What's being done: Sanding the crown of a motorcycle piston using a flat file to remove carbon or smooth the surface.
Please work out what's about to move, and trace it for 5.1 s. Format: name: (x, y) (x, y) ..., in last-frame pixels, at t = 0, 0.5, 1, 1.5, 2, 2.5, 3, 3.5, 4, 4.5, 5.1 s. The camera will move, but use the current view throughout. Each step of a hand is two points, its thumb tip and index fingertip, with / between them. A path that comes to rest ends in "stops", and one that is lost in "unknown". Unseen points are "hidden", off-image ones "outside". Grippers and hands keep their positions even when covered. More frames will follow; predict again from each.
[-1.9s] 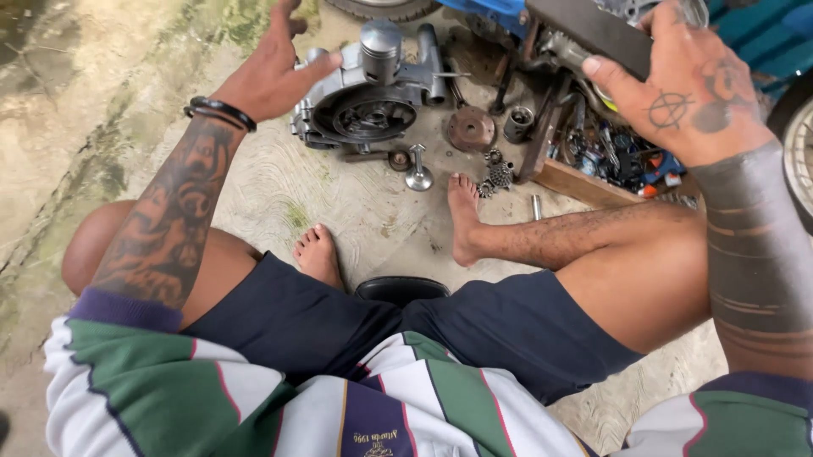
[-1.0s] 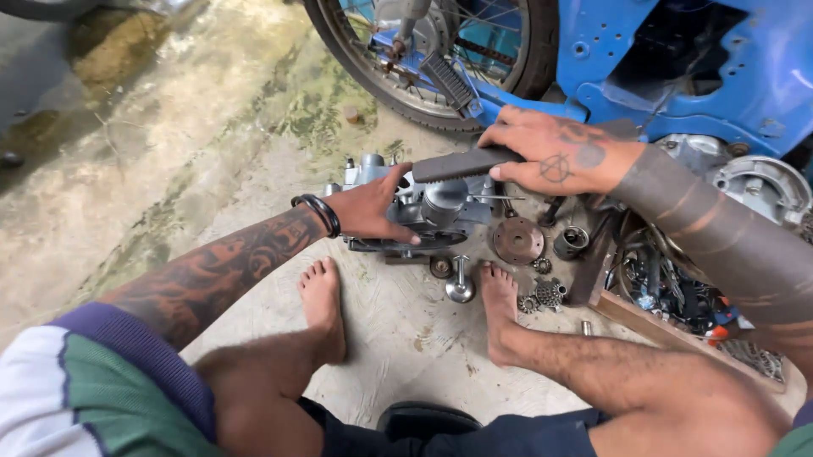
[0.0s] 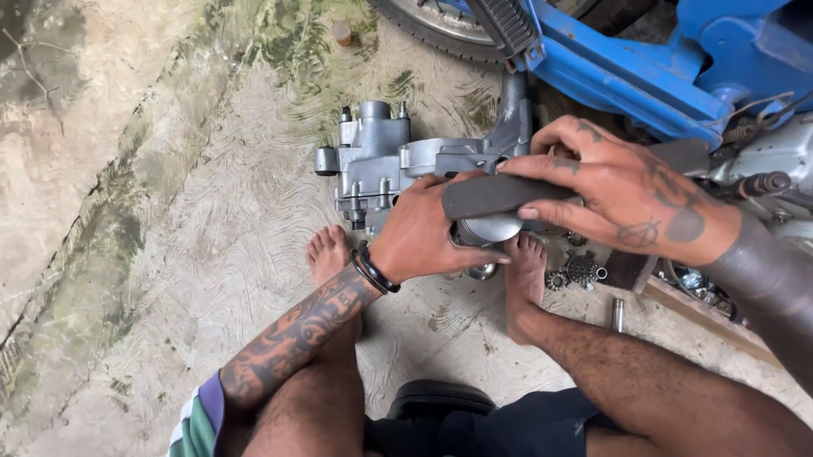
flat metal file: (574, 178) (558, 159) (540, 194) (553, 171) (572, 150) (567, 154) (541, 204) (555, 184) (577, 156) (540, 190) (550, 159)
silver domed piston: (489, 218) (488, 227) (480, 225) (479, 230) (479, 231) (480, 231) (478, 226) (481, 228) (481, 227) (478, 209) (475, 209)
left hand: (500, 260)/(486, 182) (487, 264)/(471, 199) (482, 267)/(465, 199) (481, 262)/(465, 208) (479, 267)/(467, 204) (480, 277)/(461, 207) (479, 253)/(466, 201) (477, 263)/(469, 201) (481, 265)/(468, 198) (487, 251)/(468, 189) (484, 249)/(466, 190)
right hand: (534, 214)/(505, 170) (518, 216)/(473, 198) (503, 236)/(461, 229) (508, 221)/(467, 204) (521, 207)/(484, 188) (521, 213)/(484, 194) (506, 247)/(472, 235) (520, 229)/(486, 214) (534, 208)/(503, 184) (502, 239)/(470, 223) (510, 211)/(476, 184)

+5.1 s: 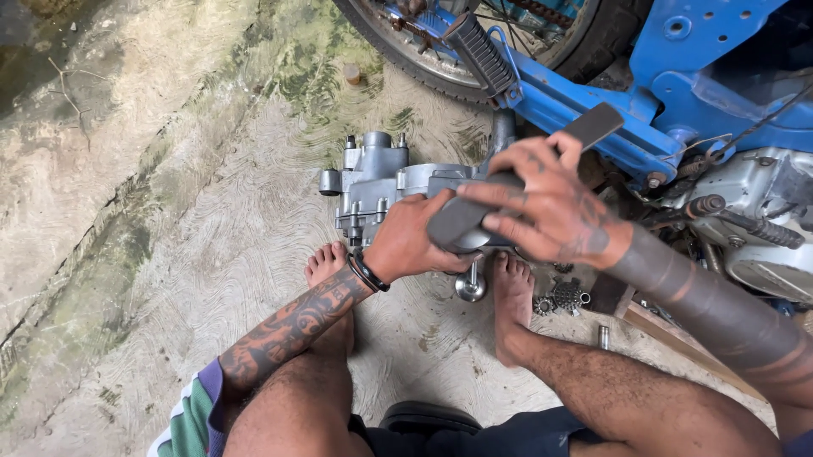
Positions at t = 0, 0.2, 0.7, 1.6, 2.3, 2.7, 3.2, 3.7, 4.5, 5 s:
flat metal file: (525, 176) (516, 186) (532, 171) (520, 205) (524, 205) (527, 206) (535, 150) (542, 175) (549, 200) (544, 196)
silver domed piston: (464, 223) (465, 223) (464, 227) (462, 225) (460, 223) (462, 223) (453, 231) (444, 241) (460, 236) (462, 236)
left hand: (471, 260)/(456, 206) (471, 261)/(456, 205) (471, 260)/(457, 208) (461, 249)/(457, 203) (465, 250)/(457, 201) (464, 251)/(457, 201) (458, 265)/(457, 207) (470, 280)/(459, 212) (466, 268)/(457, 211) (471, 267)/(456, 211)
right hand: (491, 220)/(462, 196) (483, 236)/(456, 215) (494, 221)/(470, 196) (480, 265)/(457, 238) (487, 261)/(464, 234) (489, 261)/(465, 235) (442, 271)/(446, 207) (506, 277)/(508, 262) (482, 256)/(463, 223) (490, 246)/(472, 214)

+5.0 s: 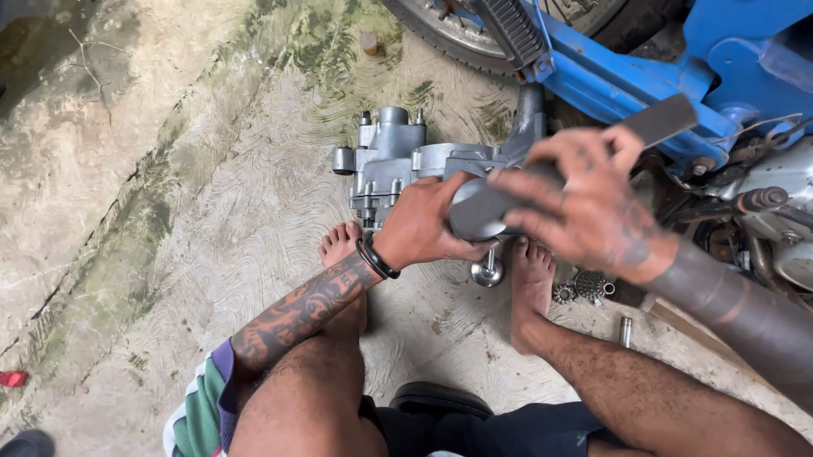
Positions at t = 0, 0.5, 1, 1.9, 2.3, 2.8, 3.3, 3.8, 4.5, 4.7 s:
flat metal file: (572, 168) (552, 183) (574, 147) (557, 180) (579, 157) (558, 196) (586, 166) (558, 190) (543, 198) (559, 170)
right hand: (509, 222)/(491, 188) (502, 229)/(483, 199) (513, 200)/(499, 168) (512, 230)/(496, 198) (526, 207)/(515, 172) (516, 236)/(499, 207) (532, 218)/(520, 181) (517, 239)/(498, 208) (504, 251)/(483, 217) (516, 215)/(501, 179)

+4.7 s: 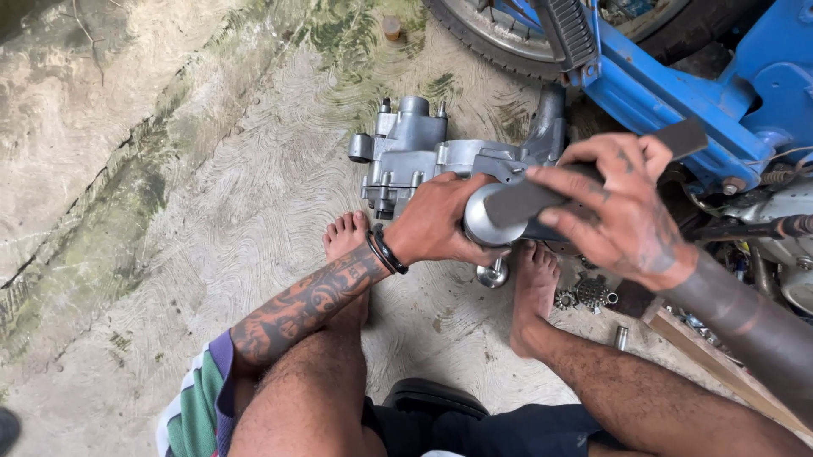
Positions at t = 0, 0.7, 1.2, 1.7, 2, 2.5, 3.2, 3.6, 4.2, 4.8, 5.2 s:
flat metal file: (594, 174) (605, 191) (605, 211) (646, 169) (627, 176) (602, 198) (601, 197) (598, 195) (611, 190) (648, 155) (620, 182)
silver domed piston: (495, 216) (522, 235) (512, 235) (517, 232) (513, 233) (515, 233) (515, 227) (511, 221) stops
left hand: (497, 253)/(494, 192) (510, 263)/(514, 208) (502, 260)/(516, 202) (509, 267)/(516, 201) (509, 256)/(515, 201) (509, 260)/(522, 194) (509, 255)/(523, 197) (505, 257)/(516, 193) stops
right hand: (544, 216)/(531, 178) (556, 232)/(540, 193) (542, 264)/(524, 227) (558, 223)/(550, 185) (541, 242)/(525, 199) (534, 246)/(517, 210) (532, 253)/(508, 214) (530, 250)/(507, 221) (540, 238)/(519, 206) (558, 210)/(543, 169) (548, 230)/(533, 193)

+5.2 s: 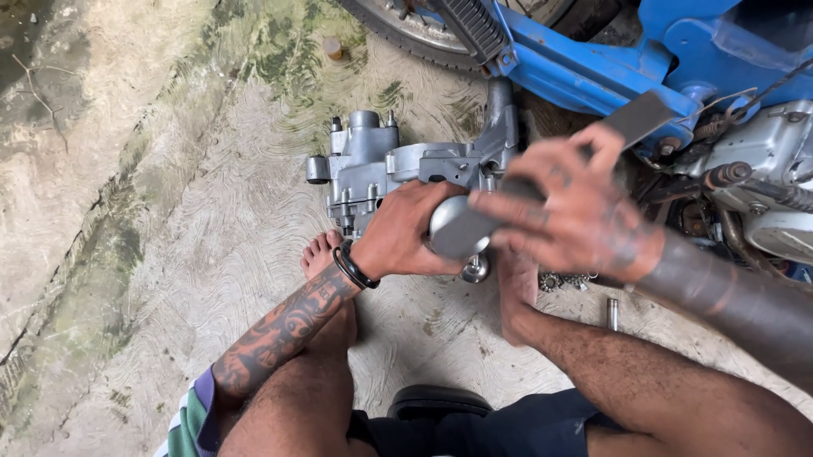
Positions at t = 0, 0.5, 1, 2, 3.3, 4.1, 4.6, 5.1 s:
flat metal file: (551, 175) (540, 190) (572, 150) (575, 140) (562, 178) (558, 166) (536, 177) (536, 196)
right hand: (495, 232)/(471, 200) (491, 244)/(466, 219) (512, 210)/(493, 176) (518, 211)/(499, 181) (510, 237)/(495, 211) (517, 219)/(497, 187) (507, 224)/(486, 196) (506, 238)/(488, 209)

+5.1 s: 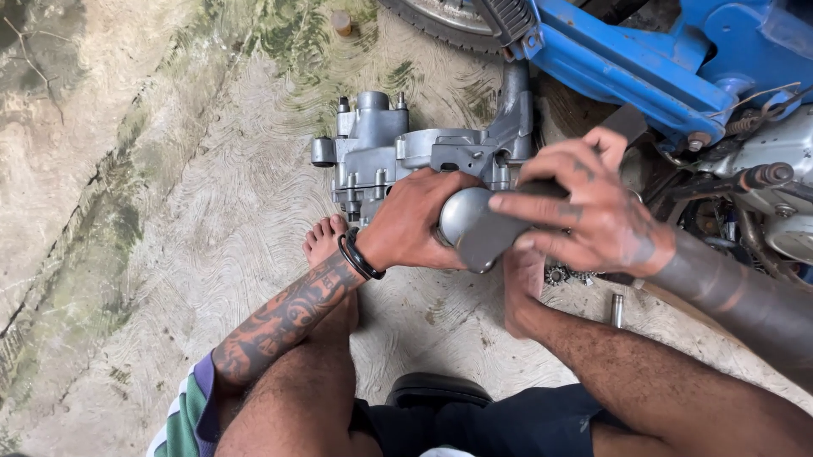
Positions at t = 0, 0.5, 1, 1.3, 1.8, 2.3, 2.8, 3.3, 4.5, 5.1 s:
flat metal file: (553, 188) (583, 159) (562, 190) (555, 176) (595, 103) (535, 165) (585, 120) (555, 187) (590, 156) (575, 172)
silver domed piston: (471, 220) (470, 219) (469, 219) (471, 218) (475, 219) (473, 218) (475, 224) (467, 219) (466, 220) (456, 214)
left hand: (474, 259)/(475, 192) (474, 261)/(474, 190) (472, 251)/(476, 191) (475, 248)/(475, 192) (471, 258)/(468, 195) (466, 239)/(464, 192) (473, 260)/(474, 191) (467, 250)/(474, 191) (468, 260)/(471, 189) (465, 251)/(468, 184)
right hand: (519, 231)/(501, 199) (527, 219)/(513, 188) (498, 250)/(471, 224) (486, 236)/(458, 217) (485, 198)/(454, 166) (469, 238)/(434, 210) (502, 195)/(473, 165) (494, 245)/(459, 220) (522, 210)/(501, 174) (506, 227)/(488, 190)

